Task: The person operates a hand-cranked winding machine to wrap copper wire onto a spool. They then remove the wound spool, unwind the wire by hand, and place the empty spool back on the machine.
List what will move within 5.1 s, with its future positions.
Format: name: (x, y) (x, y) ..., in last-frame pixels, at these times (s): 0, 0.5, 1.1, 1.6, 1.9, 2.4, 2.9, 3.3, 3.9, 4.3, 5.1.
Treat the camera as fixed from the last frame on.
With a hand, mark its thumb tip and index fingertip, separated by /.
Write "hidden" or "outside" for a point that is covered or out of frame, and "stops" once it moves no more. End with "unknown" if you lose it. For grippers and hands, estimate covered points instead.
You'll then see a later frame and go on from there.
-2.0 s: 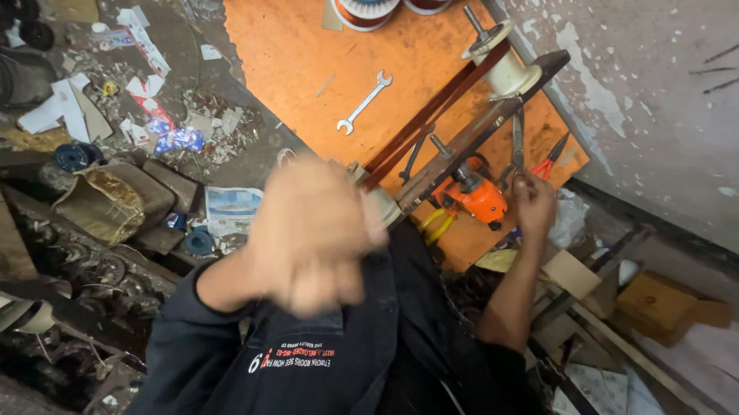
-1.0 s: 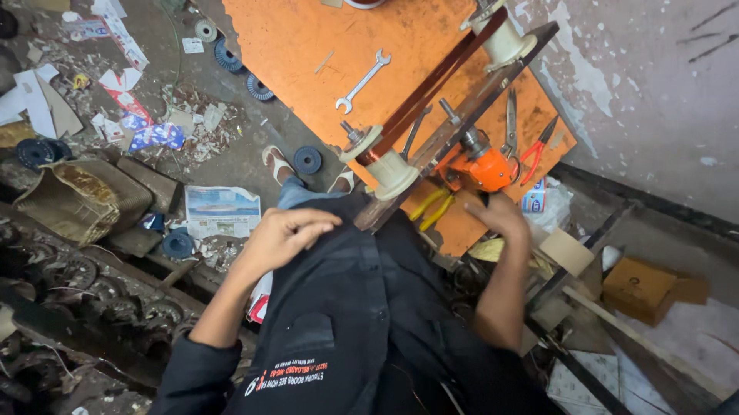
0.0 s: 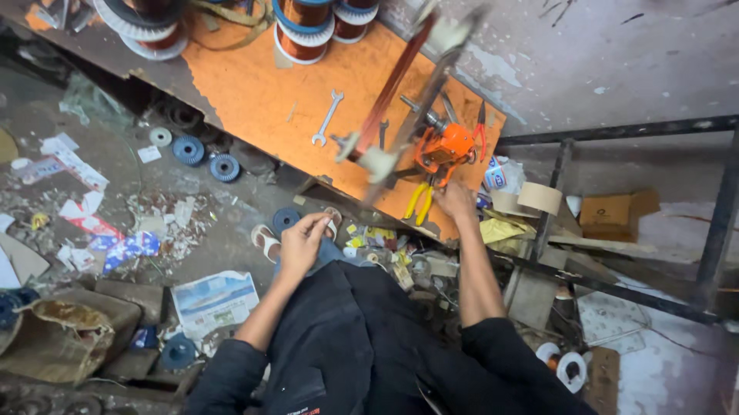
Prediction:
orange hand-cranked winding machine: (448, 146) (443, 147) (445, 153) (446, 156) (449, 158) (446, 155) (452, 153) (455, 164) (449, 160) stops
winding arm with white spools and copper coil: (409, 95) (393, 107) (388, 112) (389, 140) (393, 138) (398, 115) (391, 123) (399, 139) (417, 105) (391, 131) (398, 118)
left hand: (325, 219)/(328, 216) (322, 211)/(327, 208) (321, 192)/(327, 192) (316, 192)/(323, 196) (318, 194)/(323, 193) (324, 190)/(327, 192) (323, 192)/(325, 194) stops
right hand: (432, 192)/(443, 191) (439, 195)/(449, 200) (502, 152)/(501, 173) (498, 118)/(498, 137) (465, 132)/(469, 145) (448, 179)/(449, 191) (511, 160)/(500, 181) (512, 120)/(509, 140) (455, 183)/(451, 198) (524, 155)/(508, 179) (466, 192)/(460, 210)

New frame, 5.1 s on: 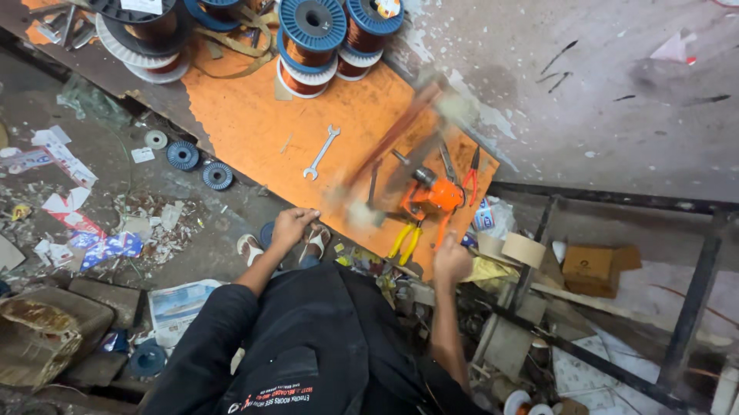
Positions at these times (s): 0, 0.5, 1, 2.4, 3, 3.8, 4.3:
winding arm with white spools and copper coil: (398, 150) (398, 166) (406, 148) (403, 155) (397, 172) (407, 158) (393, 164)
right hand: (455, 229)/(447, 246) (507, 168)/(498, 188) (462, 229)/(455, 247) (470, 171)/(465, 187) (524, 186)/(507, 203) (525, 192)/(514, 210) (448, 230)/(441, 248)

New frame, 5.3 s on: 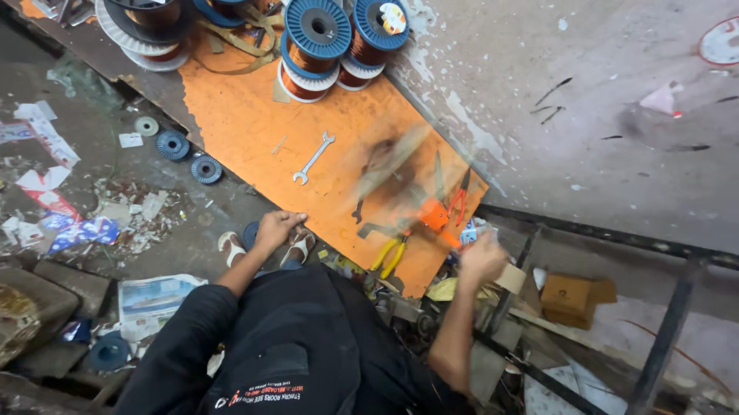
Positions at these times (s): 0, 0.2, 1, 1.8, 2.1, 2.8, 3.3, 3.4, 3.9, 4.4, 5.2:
winding arm with white spools and copper coil: (393, 176) (399, 168) (388, 171) (377, 184) (399, 159) (387, 172) (385, 176) (391, 174) (387, 164) (381, 173) (389, 164)
right hand: (487, 228)/(477, 248) (502, 185)/(489, 204) (490, 183)/(481, 201) (489, 184)/(477, 202) (429, 237)/(421, 252) (431, 215)/(424, 223) (509, 198)/(491, 215) (492, 188)/(481, 208) (471, 240)/(459, 256) (423, 208)/(429, 207) (434, 204)/(429, 220)

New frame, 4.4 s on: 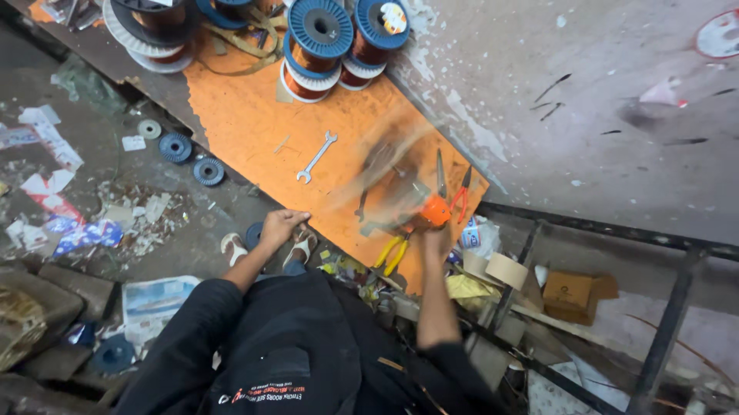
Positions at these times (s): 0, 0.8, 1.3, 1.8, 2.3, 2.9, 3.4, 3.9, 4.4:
winding arm with white spools and copper coil: (386, 175) (394, 167) (390, 179) (391, 176) (384, 186) (398, 174) (393, 169) (387, 181) (413, 159)
right hand: (426, 211)/(431, 210) (437, 207)/(432, 224) (507, 207)/(490, 224) (434, 242)/(430, 256) (476, 188)/(472, 204) (501, 226)/(482, 241) (430, 233)/(424, 243) (501, 192)/(489, 208) (434, 260)/(427, 259)

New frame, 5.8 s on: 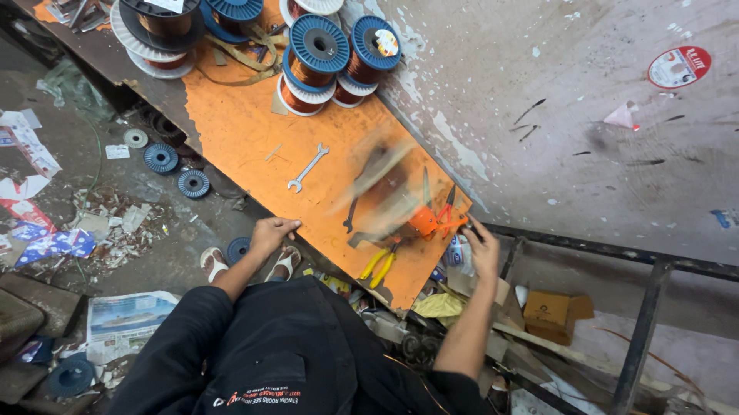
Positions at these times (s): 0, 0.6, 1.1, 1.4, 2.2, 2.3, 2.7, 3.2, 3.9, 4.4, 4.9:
winding arm with white spools and copper coil: (383, 187) (402, 166) (390, 171) (377, 182) (391, 162) (400, 168) (382, 175) (390, 164) (394, 170) (372, 199) (406, 169)
right hand: (462, 230)/(467, 216) (397, 275)/(408, 270) (462, 234)/(469, 237) (440, 219)/(446, 217) (449, 240)/(459, 236) (457, 226)/(468, 229) (413, 213)/(428, 214) (412, 257)/(418, 252) (401, 217)/(414, 222) (422, 267)/(430, 264) (445, 214)/(452, 213)

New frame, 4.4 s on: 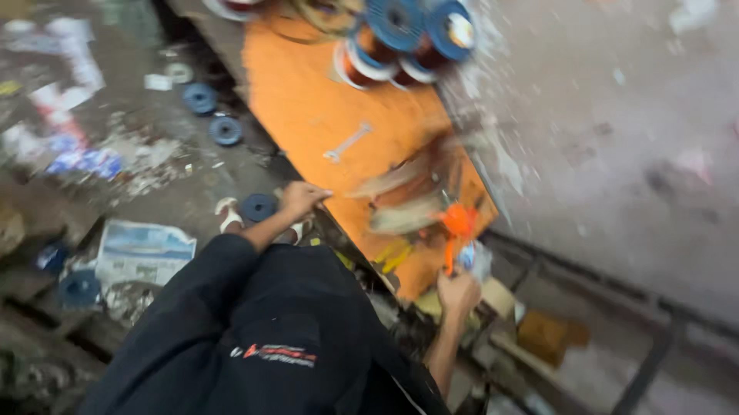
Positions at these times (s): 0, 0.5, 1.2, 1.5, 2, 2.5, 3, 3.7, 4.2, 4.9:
winding arm with white spools and copper coil: (410, 187) (452, 164) (435, 165) (414, 191) (437, 162) (426, 174) (442, 160) (442, 159) (417, 176) (445, 158)
right hand: (443, 266)/(452, 265) (480, 219)/(487, 220) (461, 265)/(468, 267) (500, 228)/(505, 234) (427, 238)/(433, 239) (487, 246)/(496, 252) (448, 218)/(459, 212) (482, 252)/(490, 259) (460, 215)/(471, 211) (440, 273)/(452, 269)

